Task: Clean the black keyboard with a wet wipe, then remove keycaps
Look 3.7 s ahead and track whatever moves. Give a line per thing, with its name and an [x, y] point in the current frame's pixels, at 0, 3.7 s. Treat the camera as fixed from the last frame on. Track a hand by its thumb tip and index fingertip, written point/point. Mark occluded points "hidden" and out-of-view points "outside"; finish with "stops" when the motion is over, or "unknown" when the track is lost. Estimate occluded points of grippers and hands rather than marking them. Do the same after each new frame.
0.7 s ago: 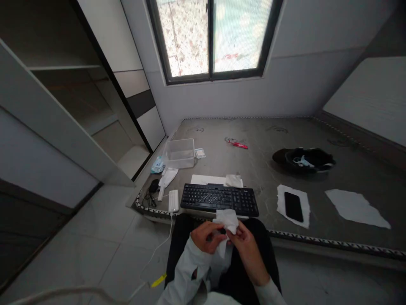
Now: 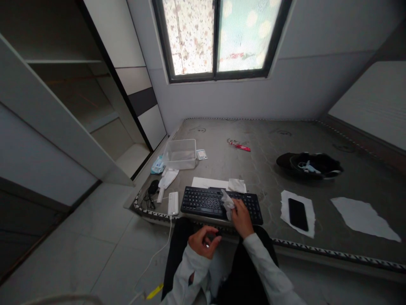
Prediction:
left hand: [217, 237]/[216, 232] [195, 199]/[196, 202]
right hand: [233, 207]/[227, 201] [201, 220]/[195, 210]

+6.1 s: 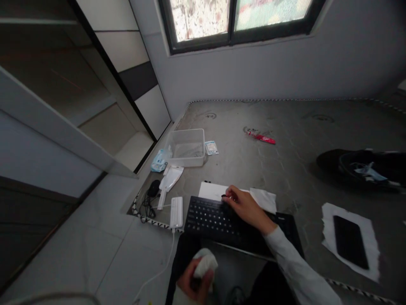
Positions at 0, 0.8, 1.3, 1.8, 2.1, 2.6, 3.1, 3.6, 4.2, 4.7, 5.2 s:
black keycap: [224, 197] outside hidden hidden hidden hidden hidden hidden hidden hidden hidden
right hand: [224, 197]/[226, 198] outside outside outside unknown

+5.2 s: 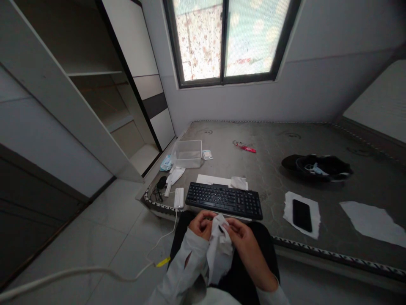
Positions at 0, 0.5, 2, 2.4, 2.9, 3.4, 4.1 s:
white wet wipe: [219, 239] [221, 237] [216, 231] [216, 220] [210, 231] [205, 228] [206, 238]
black keycap: hidden [220, 226] hidden [209, 212] [203, 211] [197, 209] hidden
left hand: [216, 220]/[215, 219] [222, 231]/[219, 222] [213, 225]/[215, 218] [204, 214]/[207, 210] [201, 213]/[200, 208] [195, 210]/[194, 208] [195, 200]/[194, 199]
right hand: [222, 226]/[218, 224] [223, 225]/[219, 224] [216, 218]/[213, 219] [220, 211]/[217, 213] [208, 214]/[203, 213] [204, 214]/[199, 212] [204, 225]/[199, 225]

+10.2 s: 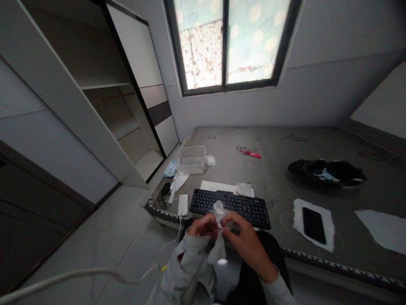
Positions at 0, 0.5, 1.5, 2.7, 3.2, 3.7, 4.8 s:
white wet wipe: [218, 230] [219, 235] [222, 242] [225, 235] [225, 238] [231, 240] [223, 232]
left hand: [207, 217]/[218, 228] [218, 230]/[214, 222] [218, 224]/[219, 225] [220, 228]/[218, 232] [221, 232]/[220, 233] [225, 232]/[224, 233] [214, 221]/[214, 222]
right hand: [222, 227]/[222, 228] [228, 222]/[225, 213] [220, 229]/[219, 228] [224, 236]/[220, 226] [224, 239]/[220, 230] [229, 231]/[225, 230] [230, 227]/[229, 216]

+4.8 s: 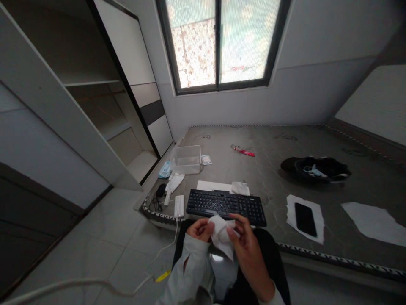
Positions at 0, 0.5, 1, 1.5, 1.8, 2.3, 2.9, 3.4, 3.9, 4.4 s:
white wet wipe: [221, 234] [222, 235] [217, 239] [198, 239] [191, 239] [186, 226] [185, 216] stops
black keycap: hidden hidden hidden [217, 230] [208, 230] [195, 212] [193, 209] [192, 209] [192, 209] hidden
right hand: [229, 229]/[227, 218] [220, 236]/[220, 232] [222, 235]/[219, 227] [219, 233]/[220, 232] [209, 231]/[209, 230] [196, 211]/[195, 211] [194, 207]/[195, 208] stops

